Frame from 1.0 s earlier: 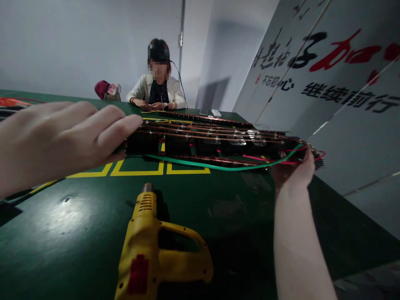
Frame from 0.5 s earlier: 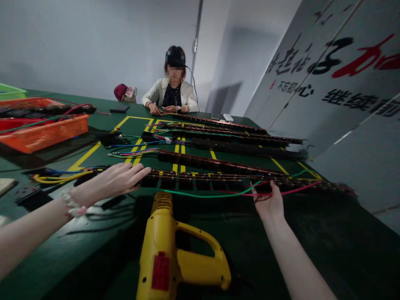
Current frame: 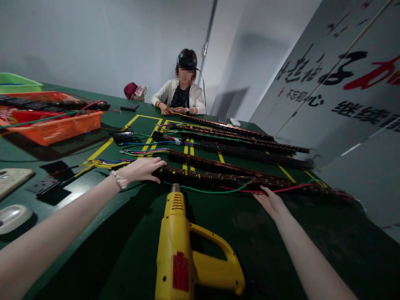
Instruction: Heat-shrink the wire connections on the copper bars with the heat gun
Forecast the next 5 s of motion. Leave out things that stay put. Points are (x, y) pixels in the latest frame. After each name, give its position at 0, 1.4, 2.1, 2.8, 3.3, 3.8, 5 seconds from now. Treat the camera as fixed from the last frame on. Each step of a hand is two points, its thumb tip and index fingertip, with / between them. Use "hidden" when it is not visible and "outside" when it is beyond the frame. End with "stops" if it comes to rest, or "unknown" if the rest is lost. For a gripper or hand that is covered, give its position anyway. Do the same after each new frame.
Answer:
yellow heat gun: (182, 253) (196, 268) (226, 285) (227, 286) (215, 286) (202, 286) outside
red wire: (275, 191) (275, 191) (229, 205) (223, 208) (223, 208) (214, 209) (196, 232)
green wire: (209, 193) (209, 193) (180, 219) (176, 207) (183, 181) (181, 197) (181, 197)
left hand: (160, 179)/(165, 165) (163, 187)/(163, 183) (148, 215)/(143, 211) (130, 211)/(128, 204) (125, 171)/(124, 166) (85, 228)/(80, 227) (33, 217)/(40, 210)
right hand: (262, 184)/(259, 185) (216, 279)/(206, 262) (254, 297)/(237, 279) outside/(242, 280) unknown

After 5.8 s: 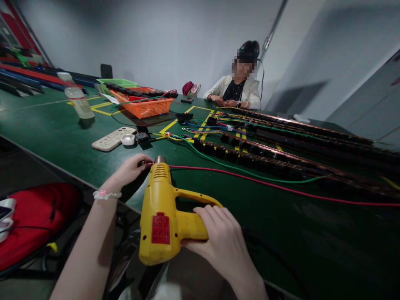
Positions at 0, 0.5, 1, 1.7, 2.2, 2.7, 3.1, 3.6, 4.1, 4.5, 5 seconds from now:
yellow heat gun: (164, 214) (208, 223) (230, 224) (169, 212) (147, 209) (174, 214) (206, 229) (205, 220) (175, 203) (156, 198) (168, 201)
red wire: (262, 182) (259, 180) (255, 180) (255, 180) (256, 180) (260, 182) (262, 184) (264, 184) (260, 178) (253, 175) (259, 178)
left hand: (153, 164)/(152, 164) (151, 160)/(149, 164) (149, 157)/(146, 159) (150, 156)/(145, 160) (148, 155)/(145, 161) (147, 155)/(144, 160) (147, 155)/(144, 160) (146, 155)/(142, 165) (154, 151)/(151, 157) stops
right hand: (182, 243)/(194, 215) (231, 249)/(240, 232) (251, 261)/(262, 241) (184, 240)/(201, 222) (160, 240)/(178, 212) (192, 243)/(201, 217) (235, 253)/(240, 236) (227, 248)/(237, 228) (188, 228)/(204, 216) (173, 223)/(185, 209) (184, 228)/(197, 212)

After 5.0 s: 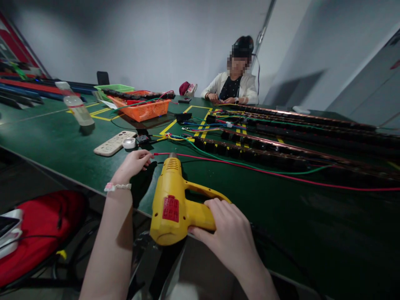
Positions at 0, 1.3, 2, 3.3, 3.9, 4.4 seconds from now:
yellow heat gun: (173, 201) (180, 200) (168, 202) (189, 201) (160, 202) (180, 203)
right hand: (191, 227)/(203, 210) (194, 228)/(210, 214) (186, 228)/(200, 212) (206, 225)/(219, 214) (174, 228)/(191, 213) (198, 229)/(211, 214)

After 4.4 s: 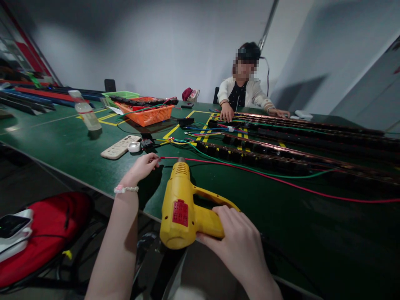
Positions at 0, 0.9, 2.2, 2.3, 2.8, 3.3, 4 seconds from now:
yellow heat gun: (182, 205) (204, 205) (188, 207) (198, 209) (220, 210) (199, 204) (165, 204)
right hand: (199, 231)/(212, 216) (221, 228)/(234, 218) (205, 232)/(218, 218) (217, 231)/(228, 219) (240, 234)/(247, 214) (214, 231)/(224, 213) (180, 232)/(191, 209)

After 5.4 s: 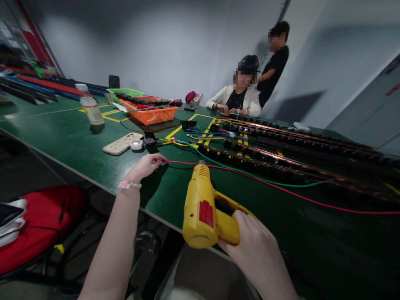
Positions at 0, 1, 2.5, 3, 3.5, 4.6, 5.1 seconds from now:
yellow heat gun: (204, 207) (161, 201) (191, 206) (163, 204) (175, 205) (208, 210) (166, 202)
right hand: (221, 234)/(232, 227) (175, 223)/(190, 213) (208, 232)/(219, 225) (180, 229)/(190, 210) (194, 230)/(203, 219) (225, 234)/(236, 225) (186, 228)/(194, 214)

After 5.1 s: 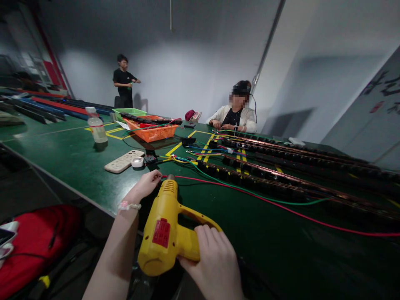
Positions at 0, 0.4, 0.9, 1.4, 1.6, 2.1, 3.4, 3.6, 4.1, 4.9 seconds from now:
yellow heat gun: (165, 225) (159, 230) (184, 238) (221, 234) (223, 233) (187, 224) (211, 232) (218, 235) (194, 227) (170, 222)
right hand: (186, 256)/(194, 239) (179, 259)/(189, 239) (207, 268)/(212, 246) (241, 263)/(252, 249) (243, 265)/(254, 247) (202, 254)/(213, 239) (231, 259)/(240, 242) (242, 267)/(248, 240) (214, 261)/(220, 233) (194, 249)/(200, 224)

